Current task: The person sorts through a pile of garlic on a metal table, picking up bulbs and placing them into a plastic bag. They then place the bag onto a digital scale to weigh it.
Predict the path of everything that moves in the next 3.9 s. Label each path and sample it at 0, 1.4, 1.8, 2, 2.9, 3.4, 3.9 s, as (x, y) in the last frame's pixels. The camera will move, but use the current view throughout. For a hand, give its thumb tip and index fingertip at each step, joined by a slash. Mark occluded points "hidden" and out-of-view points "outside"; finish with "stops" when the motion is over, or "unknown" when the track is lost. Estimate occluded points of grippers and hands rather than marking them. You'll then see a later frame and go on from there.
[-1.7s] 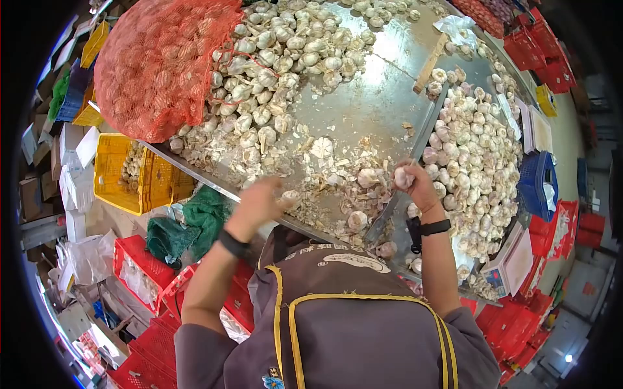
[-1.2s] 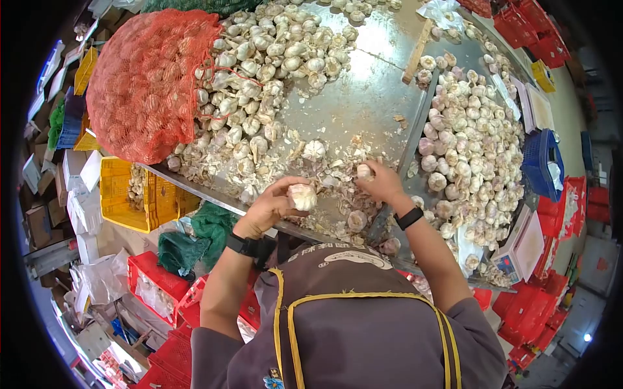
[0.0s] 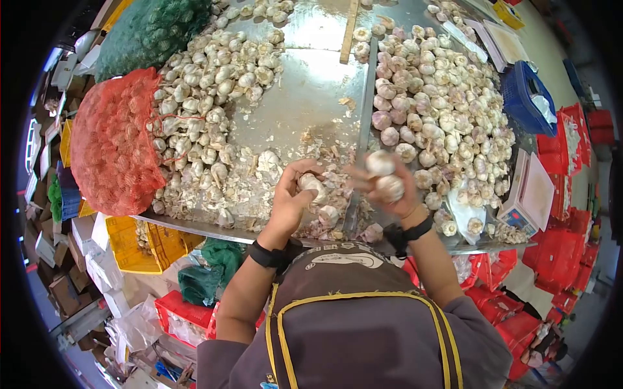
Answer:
handful of garlic bulbs: hidden (228, 155) (230, 160) (232, 159) (266, 170) (334, 152) hidden
left hand: (317, 192)/(317, 166) (212, 190)/(205, 176) (193, 185)/(187, 173) (204, 174)/(195, 160) (200, 187)/(198, 176) (219, 182)/(218, 170) (224, 193)/(217, 168)
right hand: (402, 151)/(369, 153) (233, 159)/(223, 149) (228, 168)/(222, 156) (228, 169)/(222, 157) (284, 141)/(251, 155) (371, 135)/(332, 127) (299, 150)/(296, 143)

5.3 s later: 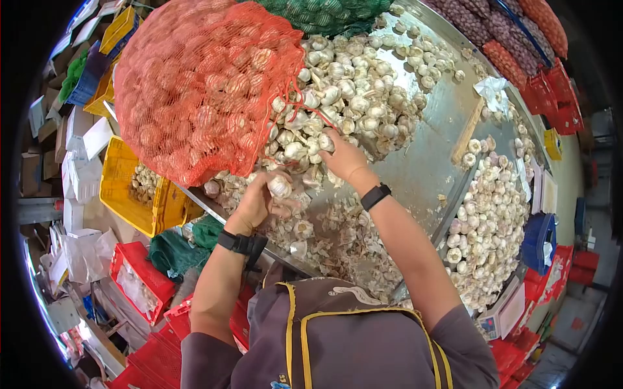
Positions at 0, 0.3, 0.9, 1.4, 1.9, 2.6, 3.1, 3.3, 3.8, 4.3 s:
garlic bulb: (280, 185) (343, 204) (438, 219) (494, 228) hidden hidden hidden hidden hidden hidden
garlic bulb: (326, 143) (342, 178) (443, 198) (502, 213) hidden hidden hidden hidden hidden hidden
handful of garlic bulbs: hidden hidden hidden hidden (392, 166) (383, 151) (377, 161) (388, 190) (426, 209) hidden
red drawstring: (307, 107) (307, 107) (307, 107) (307, 107) (307, 107) (309, 117) (318, 127) (317, 135) (327, 112) (327, 112)
left hand: (274, 170)/(287, 179) (302, 164)/(289, 148) (372, 234)/(378, 218) (340, 127)/(336, 109) (334, 188)/(336, 168) (344, 142)/(333, 135) (343, 167)/(353, 158) (350, 179)/(352, 171) (398, 219)/(401, 191) (309, 164)/(312, 151)
right hand: (323, 152)/(327, 132) (344, 187)/(340, 164) (376, 208)/(350, 207) (505, 233)/(499, 200) (391, 169)/(395, 156) (379, 150)/(376, 142) (377, 168)/(383, 151) (390, 181)/(378, 172) (447, 213)/(429, 192) (401, 166)/(402, 149)

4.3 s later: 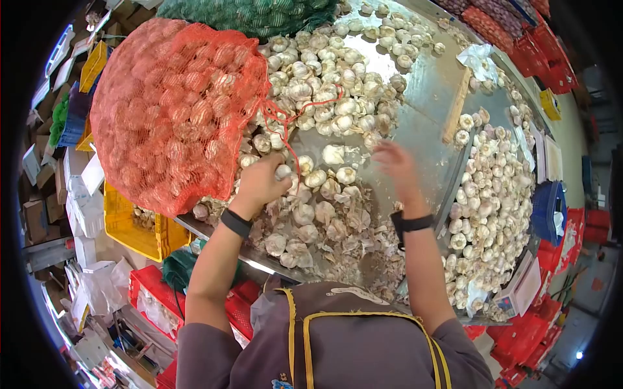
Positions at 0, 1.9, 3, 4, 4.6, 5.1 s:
garlic bulb: (283, 173) (467, 220) hidden hidden hidden hidden
garlic bulb: (346, 176) (346, 176) (350, 188) (350, 216) hidden hidden
garlic bulb: hidden hidden hidden hidden (294, 189) (288, 212)
left hand: (283, 176)/(284, 162) (303, 178)/(296, 160) (280, 149)/(264, 142) (342, 230)/(353, 207) (298, 192)/(295, 174) (295, 207)/(289, 196)
right hand: (381, 161)/(380, 142) (478, 222)/(470, 201) (343, 173)/(337, 168) (354, 192)/(330, 193) (495, 226)/(488, 205) (328, 209)/(328, 195)

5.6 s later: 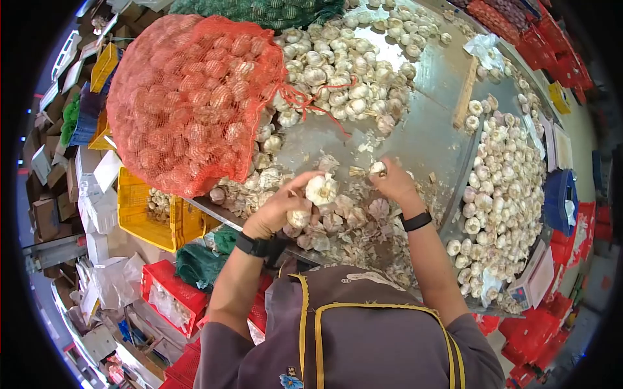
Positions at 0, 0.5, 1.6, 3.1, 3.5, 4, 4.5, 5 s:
garlic bulb: (321, 189) (313, 200) (525, 224) hidden hidden hidden hidden hidden
garlic bulb: (298, 217) (303, 232) hidden hidden hidden hidden hidden hidden
garlic bulb: (360, 199) (379, 219) (506, 234) hidden hidden hidden hidden hidden
garlic bulb: (378, 169) (366, 199) hidden hidden hidden hidden hidden hidden
garlic bulb: hidden hidden hidden (342, 209) (371, 201) (407, 233) hidden hidden
garlic bulb: hidden hidden hidden hidden (320, 201) (394, 215) hidden hidden
garlic bulb: hidden hidden hidden hidden hidden (334, 230) (229, 227) (145, 219)
garlic bulb: hidden hidden hidden hidden hidden hidden (382, 214) (355, 221)
left hand: (311, 205)/(326, 178) (299, 195)/(324, 194) (379, 233)/(378, 208) (310, 224)/(313, 207) (321, 212)/(322, 194) (340, 239)/(341, 213) (343, 237)/(352, 208) (179, 217)/(161, 208)
right hand: (372, 179)/(382, 163) (381, 191)/(356, 195) (520, 238)/(519, 215) (349, 215)/(338, 204) (385, 197)/(371, 194) (412, 209)/(393, 212) (497, 222)/(488, 205) (354, 233)/(355, 208)

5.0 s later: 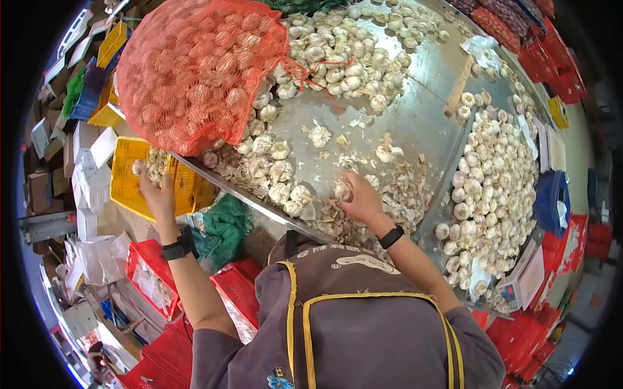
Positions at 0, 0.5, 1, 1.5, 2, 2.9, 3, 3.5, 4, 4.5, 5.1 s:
garlic bulb: (343, 191) (258, 171) hidden hidden hidden hidden hidden hidden hidden hidden hidden
garlic bulb: hidden hidden (277, 176) (310, 162) (316, 164) (326, 166) hidden hidden hidden hidden hidden
garlic bulb: hidden hidden hidden (268, 164) (270, 178) hidden hidden hidden hidden hidden hidden
handful of garlic bulbs: hidden hidden hidden hidden hidden hidden (278, 187) (238, 204) (331, 194) hidden hidden
left hand: (170, 169)/(155, 159) (256, 170)/(264, 164) (234, 172)/(228, 156) (264, 168)/(267, 154) (276, 189)/(266, 170) (281, 198)/(281, 190) (278, 194)/(279, 184) (229, 195)/(254, 179) (322, 225)/(320, 190) (300, 209)/(298, 188) (329, 169)/(336, 156)
right hand: (341, 201)/(344, 175) (309, 190)/(314, 150) (286, 179)/(274, 162) (323, 154)/(303, 148) (280, 178)/(276, 158) (323, 164)/(317, 158) (317, 182)/(313, 174) (303, 199)/(300, 181) (343, 176)/(320, 179) (513, 209)/(507, 182) (389, 161)/(389, 153)

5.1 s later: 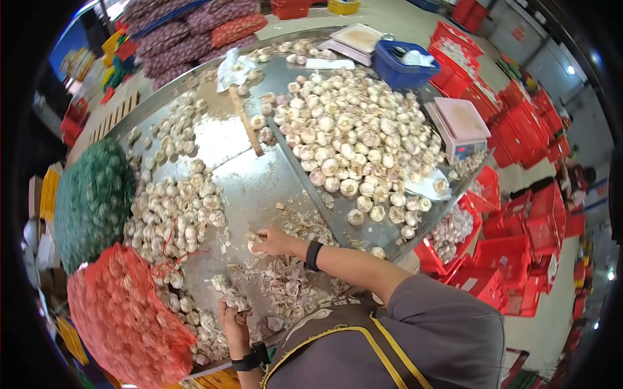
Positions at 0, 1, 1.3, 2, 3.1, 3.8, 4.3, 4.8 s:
clear plastic bag: (430, 185) (430, 185) (430, 185) (428, 183) (439, 161) (459, 155) (470, 171) (468, 172)
garlic bulb: (234, 299) (352, 229) (375, 208) hidden (262, 364) hidden hidden hidden
left hand: (234, 306)/(230, 293) (346, 222)/(347, 216) (371, 202)/(369, 196) (366, 161)/(357, 151) (246, 365)/(248, 355) outside (386, 256)/(403, 239) (397, 186)/(411, 174)
right hand: (256, 250)/(254, 242) (411, 164)/(395, 166) (416, 212)/(411, 198) (434, 192)/(432, 179) (459, 152)/(454, 151) (478, 150)/(469, 150) (489, 168)/(486, 166) (482, 165)/(479, 163)

